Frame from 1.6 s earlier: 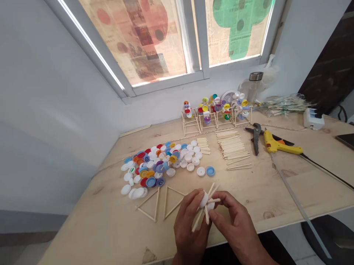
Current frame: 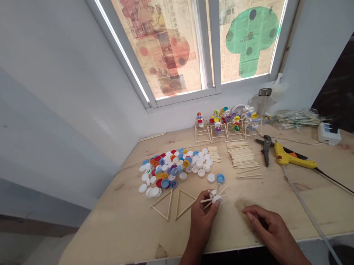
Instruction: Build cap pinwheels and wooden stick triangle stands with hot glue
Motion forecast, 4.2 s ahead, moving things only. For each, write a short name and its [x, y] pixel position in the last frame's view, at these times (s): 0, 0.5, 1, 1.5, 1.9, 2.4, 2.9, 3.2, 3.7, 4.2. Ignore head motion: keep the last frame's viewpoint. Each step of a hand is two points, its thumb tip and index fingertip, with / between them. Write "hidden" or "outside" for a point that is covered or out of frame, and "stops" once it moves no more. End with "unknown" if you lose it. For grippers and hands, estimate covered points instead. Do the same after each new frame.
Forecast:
white cap hub with wooden spokes: [216, 198] [215, 198] [215, 198] [215, 198] [216, 199] [213, 195] [207, 196] [205, 196] [205, 196] [208, 201]
yellow hot glue gun: [285, 156] [285, 156] [284, 156] [282, 155] [287, 150] [298, 152] [253, 193] [254, 194] [256, 195] [256, 184]
left hand: [219, 201]/[215, 196] [220, 202]/[215, 199] [220, 202]/[215, 201] [220, 202]/[215, 199] [219, 201]/[215, 198] [217, 199]/[213, 196] [208, 195]/[206, 192] [206, 195]/[204, 192] [204, 194]/[205, 189] [204, 199]/[207, 193]
right hand: [247, 217]/[242, 219] [280, 214]/[270, 208] [296, 162]/[294, 155] [293, 158]/[289, 157] [294, 154]/[293, 149] [286, 159]/[286, 156] [247, 200]/[241, 201] [248, 200]/[243, 203] [251, 201]/[244, 204] [246, 195]/[244, 189]

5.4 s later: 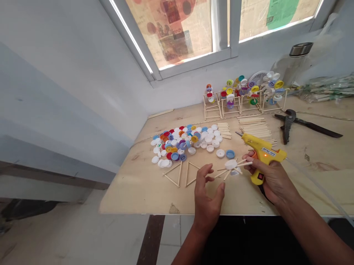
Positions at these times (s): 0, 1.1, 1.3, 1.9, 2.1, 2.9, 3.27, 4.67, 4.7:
white cap hub with wooden spokes: [233, 167] [229, 168] [225, 167] [223, 171] stops
yellow hot glue gun: [264, 152] [260, 155] [264, 155] [274, 173] [272, 179] [266, 187] [274, 164] hidden hidden
left hand: [220, 183]/[211, 167] [231, 175]/[228, 166] [228, 173]/[226, 166] [225, 175]/[223, 169] stops
right hand: [247, 157]/[249, 154] [243, 158]/[247, 155] [247, 158]/[250, 157] [257, 177]/[256, 173] [258, 184]/[256, 178] [255, 193]/[258, 192] [256, 170]/[260, 166] unknown

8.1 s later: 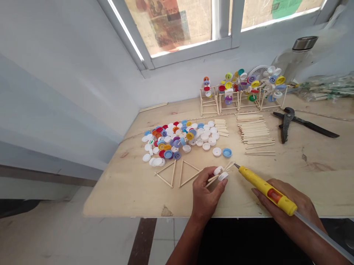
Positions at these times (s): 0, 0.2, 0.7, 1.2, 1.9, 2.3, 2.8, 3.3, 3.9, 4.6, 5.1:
yellow hot glue gun: [267, 191] [267, 191] [266, 192] [265, 192] [265, 190] [264, 191] [267, 188] [271, 188] [326, 177] [329, 128] [311, 130]
right hand: [257, 192]/[268, 203] [256, 192]/[267, 203] [256, 193]/[266, 204] [256, 192]/[265, 201] [257, 191]/[266, 201] [256, 193]/[263, 200] [258, 189]/[265, 196] [261, 188]/[269, 196] [289, 178]/[293, 179] [320, 136]/[321, 136] unknown

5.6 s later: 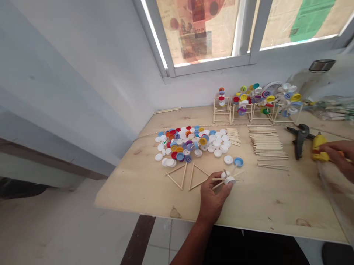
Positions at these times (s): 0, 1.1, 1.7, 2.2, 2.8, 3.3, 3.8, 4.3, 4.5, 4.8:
white cap hub with wooden spokes: [228, 178] [226, 178] [225, 177] [224, 178] [215, 170] [213, 169] [218, 163] [224, 156] stops
white bottle cap: [228, 159] [228, 159] [228, 159] [229, 160] [233, 145] [256, 146] [243, 154] [246, 152] [244, 154] [241, 155]
wooden stick triangle: [197, 177] [197, 177] [197, 177] [197, 177] [190, 175] [186, 173] stops
left hand: [232, 183]/[229, 178] [229, 182]/[225, 177] [228, 182]/[223, 176] [228, 181]/[223, 176] [217, 173]/[214, 169] [215, 171]/[212, 167] [221, 167]/[219, 160] [228, 160]/[226, 155] [226, 160]/[224, 154] [225, 160]/[224, 155]
right hand: [320, 151]/[318, 156] [270, 156]/[271, 159] [244, 159]/[243, 158] [231, 164]/[230, 160] [232, 147]/[232, 144] [254, 151]/[252, 147] [243, 156]/[242, 153] [246, 154]/[246, 149] [243, 157]/[244, 150] [241, 160]/[241, 152]

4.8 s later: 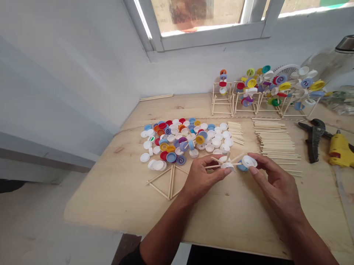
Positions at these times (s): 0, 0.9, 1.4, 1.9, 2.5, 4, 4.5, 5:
white cap hub with wooden spokes: [226, 164] [226, 166] [229, 168] [230, 172] [213, 209] [201, 223] [225, 192] [230, 191]
white bottle cap: [249, 162] [246, 164] [249, 166] [254, 165] [261, 164] hidden hidden hidden
blue bottle cap: [242, 167] [242, 167] [242, 167] [242, 167] [242, 167] [244, 166] [251, 167] [251, 184]
left hand: [231, 171]/[228, 161] [231, 172]/[227, 164] [235, 176]/[230, 165] [235, 181]/[232, 173] [216, 221]/[214, 202] [200, 236]/[198, 214] [230, 201]/[226, 189] [236, 201]/[231, 188]

